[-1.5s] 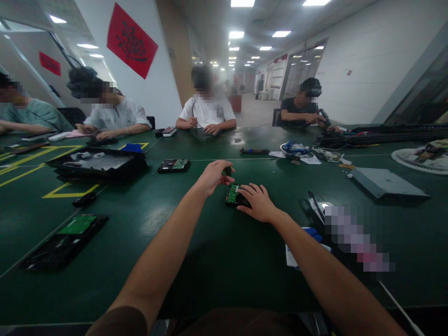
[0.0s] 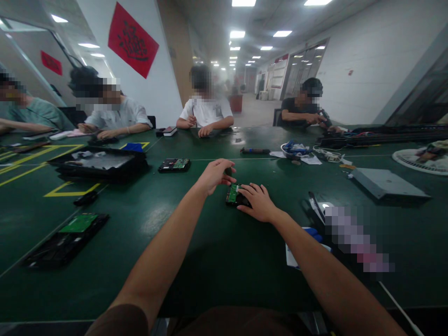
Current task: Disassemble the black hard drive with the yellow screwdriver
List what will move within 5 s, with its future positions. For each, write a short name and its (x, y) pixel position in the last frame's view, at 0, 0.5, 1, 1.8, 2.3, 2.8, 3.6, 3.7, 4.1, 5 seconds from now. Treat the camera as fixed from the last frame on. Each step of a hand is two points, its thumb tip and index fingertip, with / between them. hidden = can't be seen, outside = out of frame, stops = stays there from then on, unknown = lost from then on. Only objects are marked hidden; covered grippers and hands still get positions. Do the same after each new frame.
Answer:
yellow and black screwdriver: (229, 173) (231, 171) (230, 168) (227, 168) (226, 167) (226, 168) (224, 166) stops
left hand: (233, 163)/(235, 165) (233, 161)/(235, 164) (231, 159)/(233, 162) (229, 158)/(231, 161) (229, 158)/(230, 160) (228, 158)/(230, 161) (227, 157)/(229, 160) stops
right hand: (239, 206)/(238, 190) (239, 206)/(238, 190) (238, 207)/(238, 190) (267, 185)/(267, 185) (266, 185)/(265, 185) (272, 184)/(270, 185) (268, 185)/(268, 186) (268, 185)/(268, 186) (257, 182)/(256, 183) (232, 198)/(231, 199)

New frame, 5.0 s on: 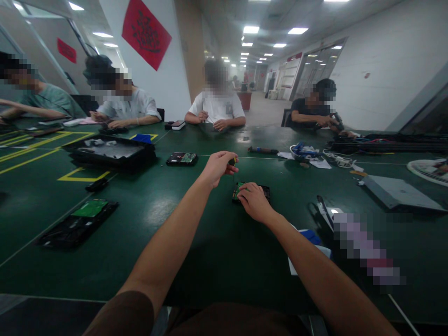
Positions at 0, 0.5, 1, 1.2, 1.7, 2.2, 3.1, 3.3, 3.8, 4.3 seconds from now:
black hard drive with green circuit board: (251, 193) (251, 193) (250, 194) (251, 194) (252, 201) stops
right hand: (240, 196)/(238, 197) (242, 199)/(238, 199) (245, 200)/(253, 181) (245, 198)/(260, 180) (257, 189)/(261, 184) (256, 188)/(255, 184) stops

